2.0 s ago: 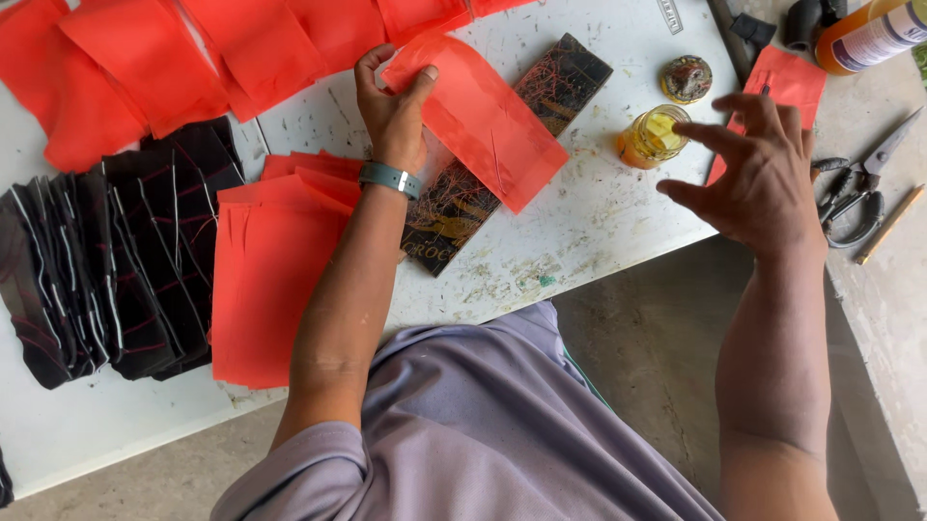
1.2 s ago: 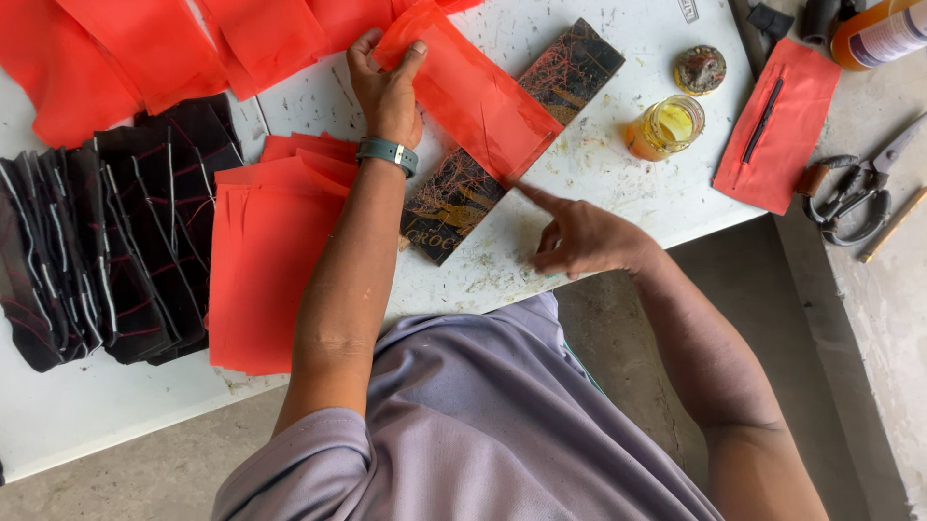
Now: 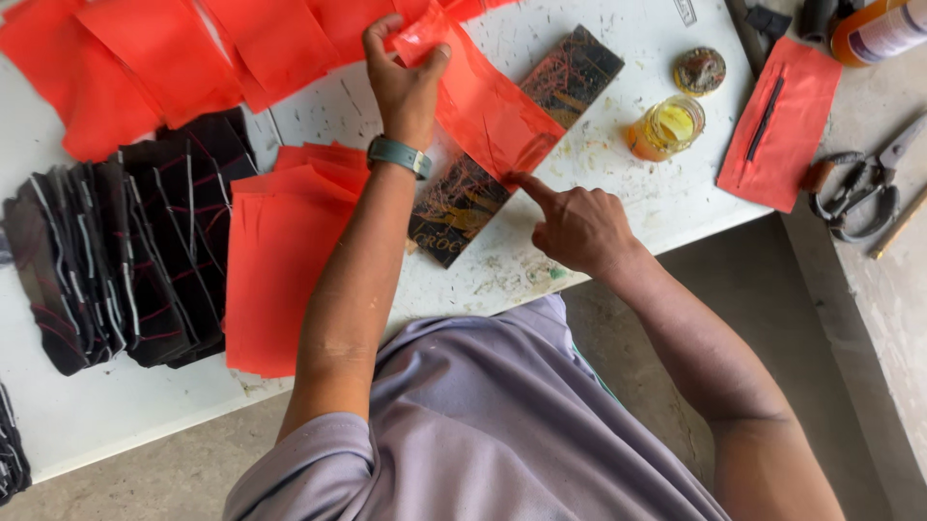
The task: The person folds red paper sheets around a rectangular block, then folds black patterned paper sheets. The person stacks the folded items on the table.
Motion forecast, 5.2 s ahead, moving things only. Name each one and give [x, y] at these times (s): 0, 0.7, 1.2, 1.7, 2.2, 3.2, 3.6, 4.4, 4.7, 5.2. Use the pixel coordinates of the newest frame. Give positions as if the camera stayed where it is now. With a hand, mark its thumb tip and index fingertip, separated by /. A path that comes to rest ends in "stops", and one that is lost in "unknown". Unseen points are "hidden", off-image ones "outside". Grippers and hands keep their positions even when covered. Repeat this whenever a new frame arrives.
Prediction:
red rectangular sheet: [479, 101] [516, 100] [366, 13] outside outside stops
red rectangular sheet: [275, 272] [275, 272] [275, 272] [275, 272] [275, 272] [275, 272] [227, 250] [390, 123] [464, 72] [476, 96]
dark patterned rectangular block: [513, 148] [514, 154] [484, 132] [482, 122] [482, 122] [480, 125] [450, 127] [473, 125] stops
left hand: [441, 50]/[402, 22] [505, 78]/[462, 14] outside outside outside [277, 169]/[231, 146] [234, 186]/[229, 189] [383, 199]/[366, 141] [410, 126]/[384, 82] [419, 131]/[399, 97]
right hand: [550, 229]/[519, 171] [582, 75]/[608, 12] [564, 83]/[565, 7] [470, 77]/outside [350, 36]/outside [522, 64]/outside [496, 65]/[522, 4] [458, 49]/outside [549, 64]/[588, 0] [541, 88]/[576, 40]

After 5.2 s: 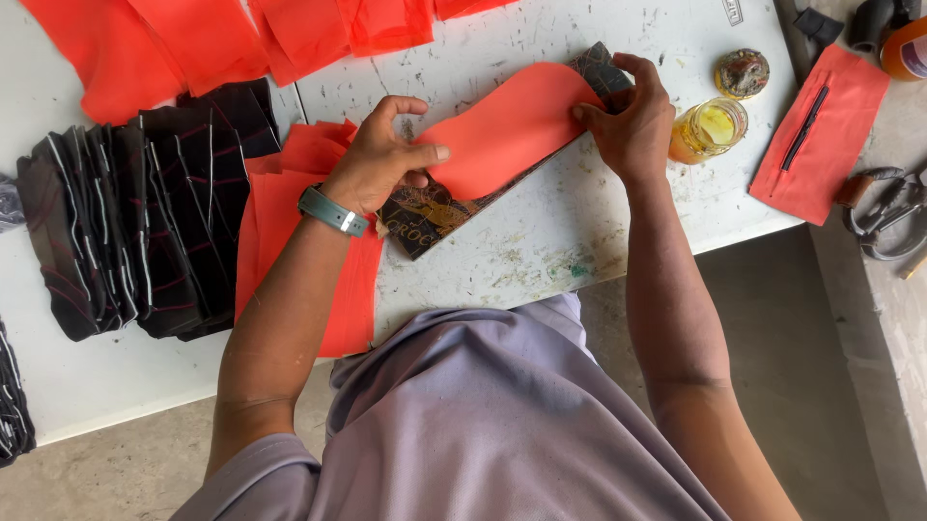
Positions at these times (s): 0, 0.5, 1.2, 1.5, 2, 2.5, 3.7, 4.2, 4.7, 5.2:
left hand: [447, 152]/[428, 111] [441, 181]/[413, 129] [444, 181]/[419, 134] [457, 173]/[429, 119] [460, 193]/[427, 125] [453, 198]/[442, 134] [436, 166]/[406, 124] [438, 166]/[412, 128] [437, 163]/[412, 126] [439, 153]/[407, 108]
right hand: [578, 110]/[620, 62] [578, 108]/[620, 58] [598, 93]/[629, 54] [603, 122]/[639, 67] [652, 178]/[686, 116] [679, 187]/[706, 137] [540, 245]/[532, 151] [579, 175]/[599, 93] [577, 195]/[576, 103] [508, 263]/[471, 192]

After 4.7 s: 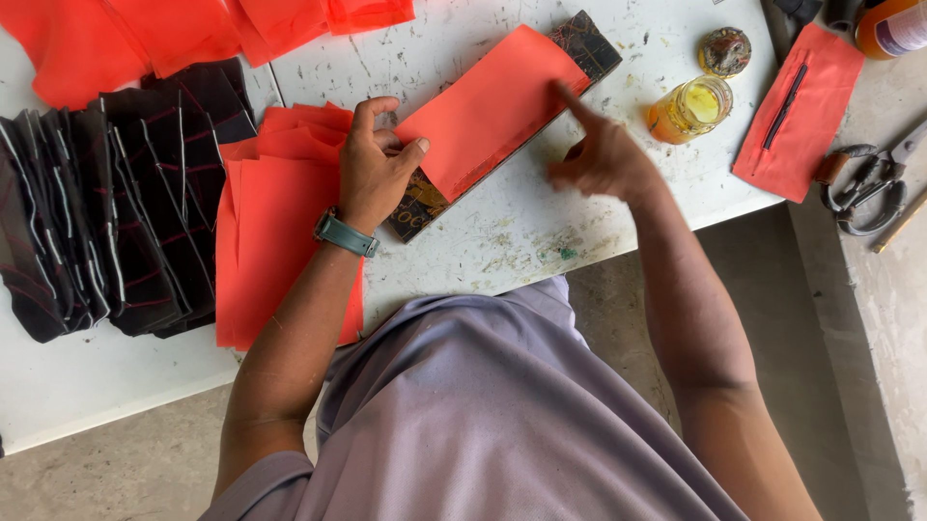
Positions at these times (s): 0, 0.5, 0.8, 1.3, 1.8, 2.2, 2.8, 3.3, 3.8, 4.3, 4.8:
red rectangular sheet: [492, 111] [496, 113] [498, 121] [522, 112] [523, 109] [520, 104] [512, 124] [524, 116] [619, 169] [587, 120] [481, 88]
dark patterned rectangular block: [501, 127] [501, 127] [501, 127] [501, 127] [501, 127] [501, 127] [513, 140] [521, 129] [549, 94] [510, 134] [510, 134]
left hand: [420, 145]/[393, 107] [422, 134]/[388, 88] [452, 99]/[430, 60] [536, 62]/[525, 33] [535, 62]/[512, 43] [536, 60]/[519, 44] [536, 74]/[530, 40] [553, 64]/[542, 48] [603, 148]/[607, 130] [556, 37]/[543, 35] [426, 19]/[423, 16]
right hand: [562, 174]/[560, 81] [495, 245]/[457, 173] [587, 151]/[575, 80] [582, 156]/[585, 83] [521, 221]/[472, 175] [503, 224]/[450, 184] [607, 121]/[587, 89] [610, 118]/[629, 21] [612, 122]/[635, 36] [692, 155]/[710, 101] [705, 177]/[723, 129]

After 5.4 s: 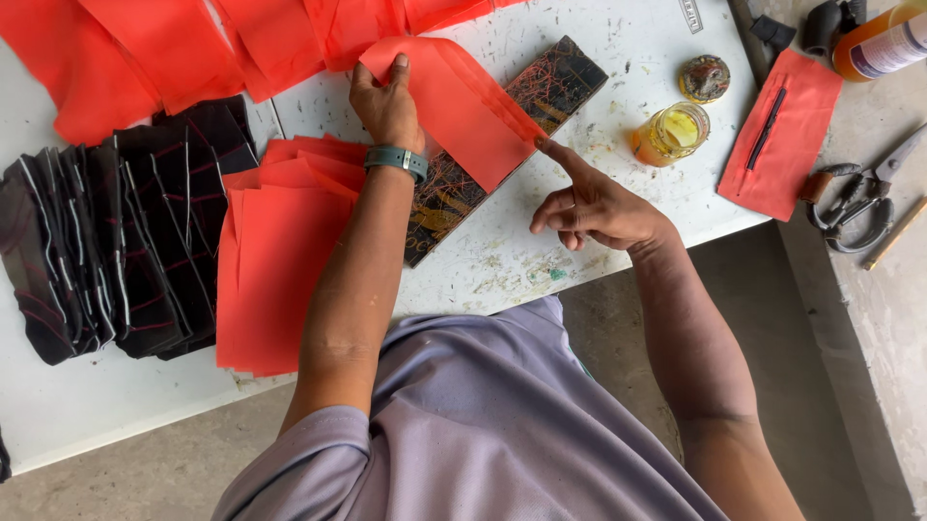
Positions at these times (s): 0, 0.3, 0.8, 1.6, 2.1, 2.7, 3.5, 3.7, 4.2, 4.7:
red rectangular sheet: [461, 109] [462, 105] [464, 108] [451, 102] [458, 104] [470, 95] [649, 5] outside [477, 127] [459, 151]
left hand: [398, 53]/[393, 51] [396, 52]/[388, 45] [400, 47]/[355, 35] [378, 50]/[360, 39] [391, 64]/[388, 54] [432, 107]/[451, 84] outside outside [446, 179]/[427, 149] [429, 214]/[398, 172]
right hand: [552, 224]/[545, 139] [514, 261]/[499, 171] [521, 225]/[506, 141] [525, 219]/[504, 156] [541, 212]/[500, 185] [583, 144]/[578, 92] [661, 175]/[674, 131] [693, 188]/[699, 140] [613, 230]/[612, 123] [539, 222]/[523, 137]

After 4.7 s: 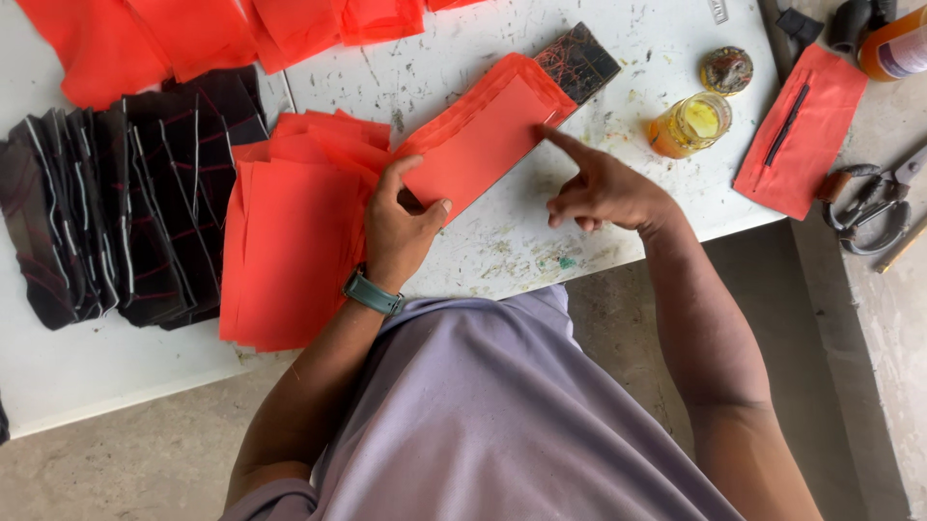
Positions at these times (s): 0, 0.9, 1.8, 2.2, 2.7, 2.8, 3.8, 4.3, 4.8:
red rectangular sheet: [481, 136] [486, 140] [486, 126] [495, 133] [496, 129] [497, 136] [504, 134] [496, 146] [526, 157]
left hand: [446, 199]/[417, 154] [435, 183]/[392, 130] [430, 176]/[390, 129] [437, 174]/[404, 133] [434, 187]/[397, 134] [433, 192]/[401, 139] [449, 121]/[418, 80] [525, 107]/[505, 25] [570, 100]/[591, 35]
right hand: [557, 214]/[546, 125] [553, 209]/[534, 136] [571, 184]/[555, 135] [710, 158]/[720, 139] [621, 203]/[626, 116] [546, 239]/[538, 143] [498, 252]/[455, 202] [551, 214]/[542, 158] [613, 93]/[646, 2]

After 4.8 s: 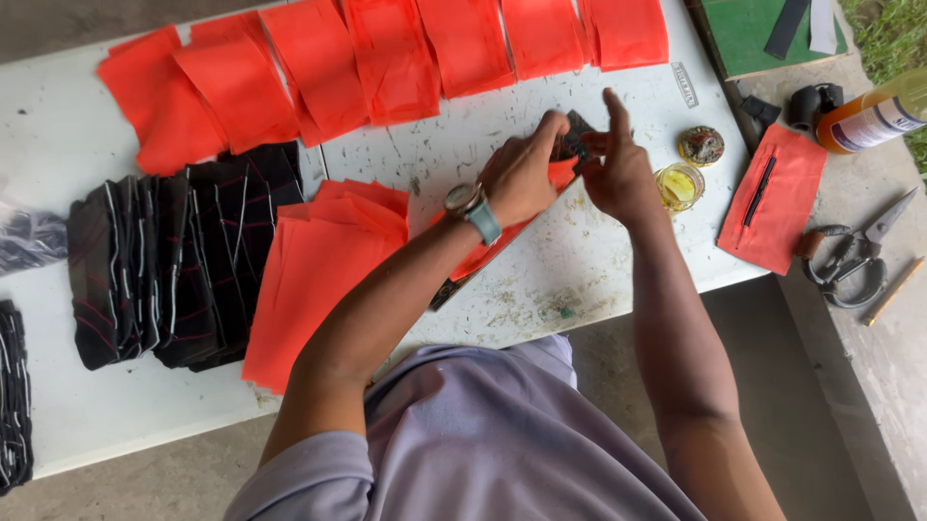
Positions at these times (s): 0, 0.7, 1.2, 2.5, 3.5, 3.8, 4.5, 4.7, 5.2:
red rectangular sheet: [514, 220] [603, 229] [621, 179] [468, 169] [469, 174] [473, 175] [473, 184] [486, 175] [457, 152]
dark patterned rectangular block: [507, 211] [499, 214] [499, 214] [499, 214] [499, 214] [499, 214] [499, 214] [499, 214] [484, 210]
left hand: [550, 172]/[563, 121] [621, 245]/[615, 157] [611, 154]/[589, 111] [417, 132]/[386, 127] [467, 183]/[410, 149] [458, 162]/[425, 139] [442, 137]/[392, 108] [473, 171]/[430, 117] [450, 148]/[402, 93]
right hand: [590, 165]/[610, 94] [632, 181]/[659, 123] [666, 234]/[682, 196] [542, 263]/[527, 217] [524, 265]/[512, 207] [509, 291]/[500, 210] [518, 298]/[501, 250] [551, 201]/[567, 147] [541, 161]/[560, 103]

